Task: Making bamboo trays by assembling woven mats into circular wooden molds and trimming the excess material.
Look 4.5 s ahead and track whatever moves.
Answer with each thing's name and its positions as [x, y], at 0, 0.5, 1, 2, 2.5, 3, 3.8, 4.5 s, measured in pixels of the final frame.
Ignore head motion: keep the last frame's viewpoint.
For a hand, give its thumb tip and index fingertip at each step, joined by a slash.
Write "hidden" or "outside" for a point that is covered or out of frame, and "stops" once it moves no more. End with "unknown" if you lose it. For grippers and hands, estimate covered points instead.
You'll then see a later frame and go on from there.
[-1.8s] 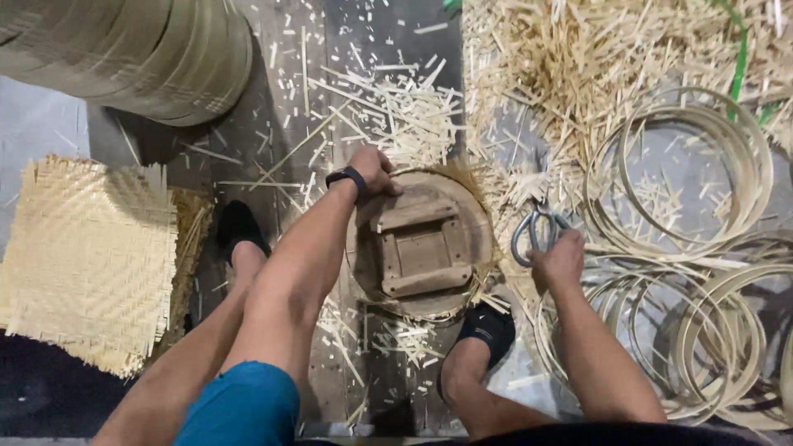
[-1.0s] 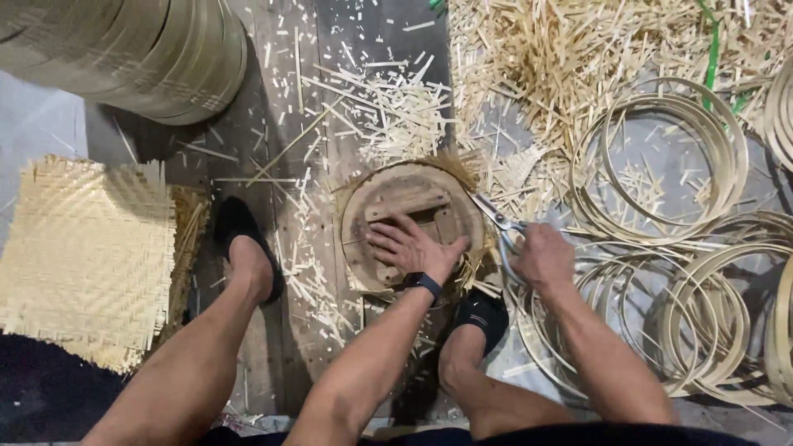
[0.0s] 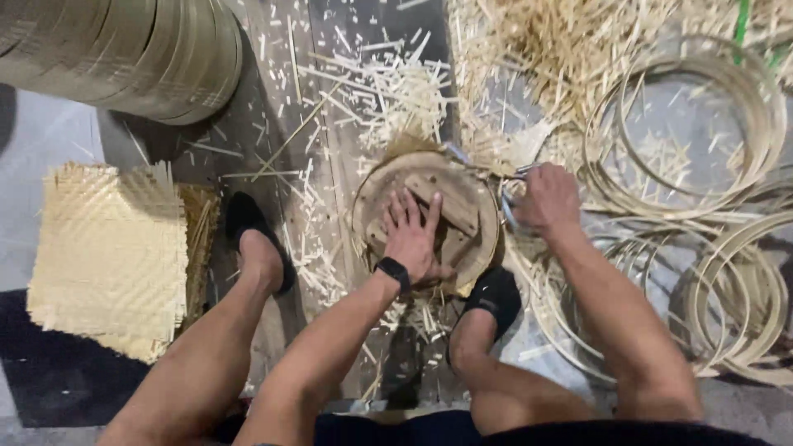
round wooden mold: [425, 221] [420, 222] [420, 222] [413, 227] [411, 229] [410, 231] stops
large metal scissors: [498, 177] [499, 183] [506, 184] [484, 182] [496, 188] [499, 191] [502, 202] [481, 194]
round woven bamboo tray: [425, 219] [420, 221] [420, 221] [413, 227] [411, 229] [410, 231] stops
frayed woven mat offcut: hidden hidden hidden hidden [516, 154] [524, 159] [505, 171] [523, 168]
left hand: [450, 274]/[430, 194] [468, 232]/[414, 182] [454, 263]/[439, 194] [461, 248]/[417, 207] [440, 274]/[426, 217] [409, 276]/[431, 234] [438, 264]/[431, 201] [413, 289]/[448, 235]
right hand: [520, 203]/[531, 189] [524, 200]/[537, 185] [509, 205]/[537, 194] [499, 204]/[523, 188] [513, 202]/[532, 195] [502, 210]/[521, 191] [498, 212]/[518, 188] [493, 209]/[506, 192]

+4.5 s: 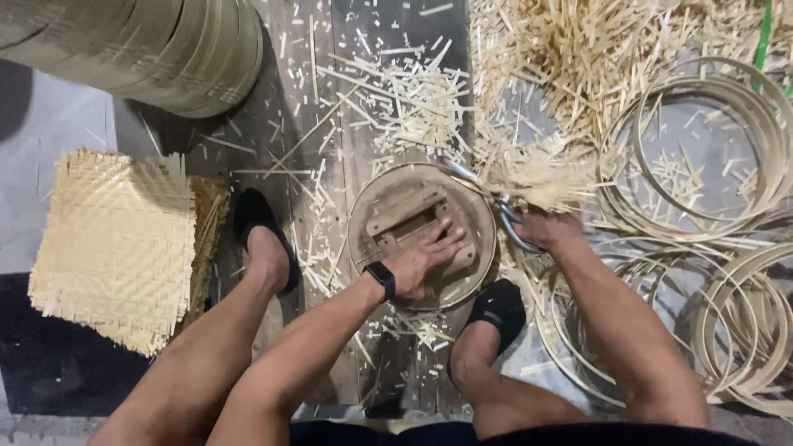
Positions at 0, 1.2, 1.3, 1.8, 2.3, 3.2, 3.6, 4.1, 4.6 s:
round wooden mold: [421, 235] [423, 241] [422, 250] [431, 244] [429, 241] [431, 220] [432, 197] [504, 260] [459, 207]
large metal scissors: [499, 201] [610, 123] [577, 176] [533, 195] stops
round woven bamboo tray: [421, 235] [420, 241] [420, 251] [426, 245] [428, 241] [434, 218] [419, 191] [370, 169] [397, 200]
frayed woven mat offcut: [545, 177] [651, 52] [633, 83] stops
left hand: [425, 292]/[465, 241] [439, 272]/[455, 254] [445, 252]/[457, 237] [470, 177]/[460, 174] [384, 189]/[378, 184] [390, 274]/[386, 273] [379, 243]/[357, 205] [280, 175]/[283, 159] [326, 138]/[326, 153]
right hand: [511, 217]/[525, 200] [599, 141]/[620, 148] [562, 185]/[579, 190] [498, 236]/[500, 236] [495, 266]/[496, 264] [484, 256]/[498, 246] [415, 244]/[433, 229] [528, 227]/[501, 201] [522, 248]/[493, 242]

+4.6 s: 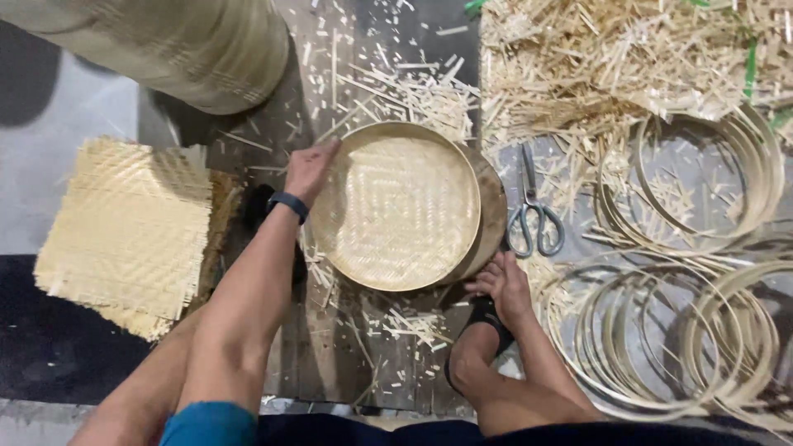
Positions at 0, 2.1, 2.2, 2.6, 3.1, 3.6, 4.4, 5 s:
round woven bamboo tray: [394, 206] outside outside hidden hidden hidden hidden hidden
square woven bamboo mat: [126, 232] [129, 241] [123, 239] [299, 192] [455, 215] [450, 202] [443, 212] [441, 222]
left hand: [333, 140]/[331, 155] [229, 258]/[191, 244] [200, 253]/[204, 248] [300, 259]/[306, 241] [386, 214]/[354, 201] [380, 213]/[369, 218] [380, 218]/[360, 209] [381, 222]/[350, 201]

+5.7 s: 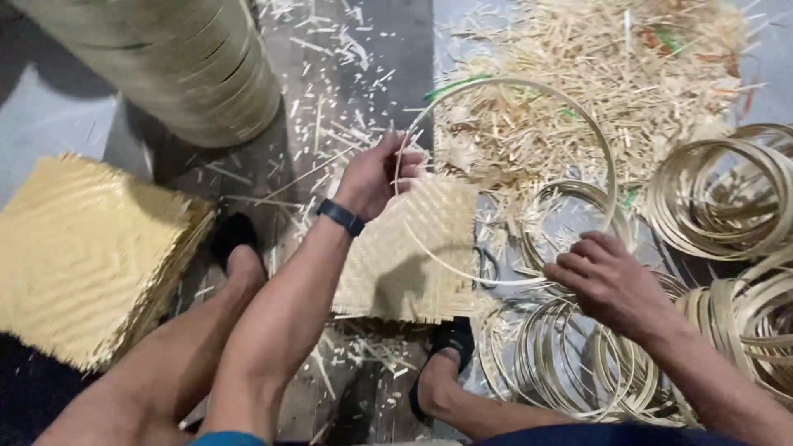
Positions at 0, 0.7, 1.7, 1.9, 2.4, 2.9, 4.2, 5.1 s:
thin bamboo hoop: [506, 181] [480, 318] [479, 281] [465, 262] [437, 196] [419, 256] [399, 266] [383, 246]
left hand: [389, 133]/[412, 144] [409, 202]/[405, 256] [403, 214]/[408, 246] [391, 215]/[394, 246] [332, 196]/[346, 219] [345, 182]/[334, 202] [312, 210]/[314, 228] [316, 244]/[312, 231]
right hand: [564, 281]/[543, 264] [413, 250]/[453, 244] [485, 185]/[514, 221] [502, 197]/[524, 220] [544, 206]/[511, 206] [505, 207]/[510, 232] [453, 241]/[444, 217] [446, 238]/[451, 233]

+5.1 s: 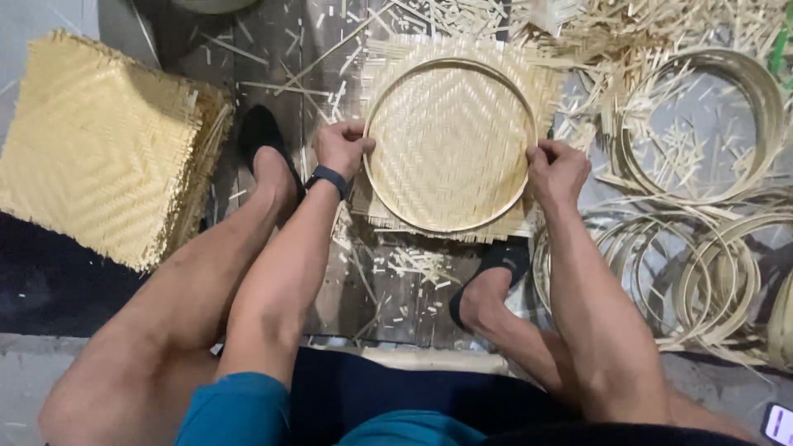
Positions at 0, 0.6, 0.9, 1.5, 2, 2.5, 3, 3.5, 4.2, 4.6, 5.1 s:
large metal scissors: [565, 165] [565, 165] [565, 165] [565, 165] [565, 165] [565, 165] [565, 165] [565, 165] [565, 165] [565, 165] [531, 159]
square woven bamboo mat: [454, 136] [454, 136] [454, 136] [462, 141] [462, 150] [451, 163] [443, 133] [444, 157] [430, 174] [424, 177] [423, 174]
thin bamboo hoop: [450, 145] [451, 142] [456, 147] [460, 150] [461, 158] [450, 167] [443, 135] [444, 157] [430, 174] [424, 177] [422, 177]
left hand: [370, 138]/[366, 122] [373, 137]/[369, 128] [374, 140]/[369, 129] [452, 61]/[455, 63] [461, 67]/[448, 83] [414, 72]/[400, 89] [345, 81]/[346, 91] [377, 113]/[384, 130] [363, 128]/[374, 123] [460, 161]/[406, 120] [477, 189]/[451, 129]
right hand: [534, 143]/[543, 135] [534, 142]/[540, 141] [538, 147]/[542, 146] [411, 209]/[412, 163] [486, 73]/[487, 77] [520, 87]/[516, 114] [676, 108]/[681, 120] [515, 177]/[516, 184] [527, 176]/[513, 170] [503, 182]/[499, 187] [515, 202]/[543, 191]

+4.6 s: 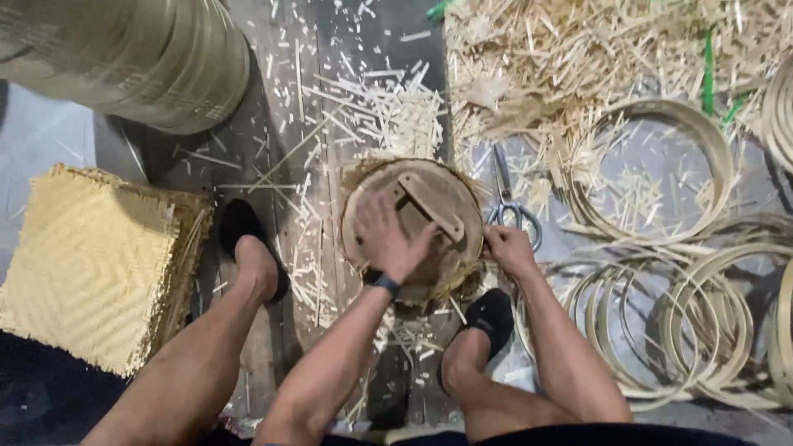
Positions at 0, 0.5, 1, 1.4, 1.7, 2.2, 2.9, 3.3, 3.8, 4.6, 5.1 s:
round wooden mold: [410, 229] [406, 233] [402, 231] [397, 231] [398, 235] [396, 234] [397, 243] [401, 234] [407, 244] stops
large metal scissors: [508, 204] [509, 203] [481, 249] [501, 244] [483, 230] [488, 222] [487, 233] [491, 216] [481, 207] [495, 214] [483, 216]
thin bamboo hoop: [410, 232] [405, 233] [404, 230] [400, 229] [401, 233] [398, 233] [398, 242] [401, 233] [406, 243] stops
left hand: [430, 218]/[374, 188] [452, 243]/[416, 191] [449, 242]/[420, 193] [441, 257]/[430, 202] [436, 263]/[436, 208] [417, 285]/[441, 240] [436, 277]/[416, 226] [420, 280]/[424, 231] [403, 292]/[428, 255] [435, 271]/[426, 211] [416, 289]/[442, 234]
right hand: [484, 229]/[482, 234] [502, 246]/[529, 231] [473, 267]/[481, 271] [495, 261]/[518, 267] [499, 241]/[514, 235] [498, 240]/[518, 230] [504, 230]/[512, 222] [502, 238]/[516, 226] [497, 223]/[520, 212] [507, 227]/[515, 218] [494, 219]/[513, 201]

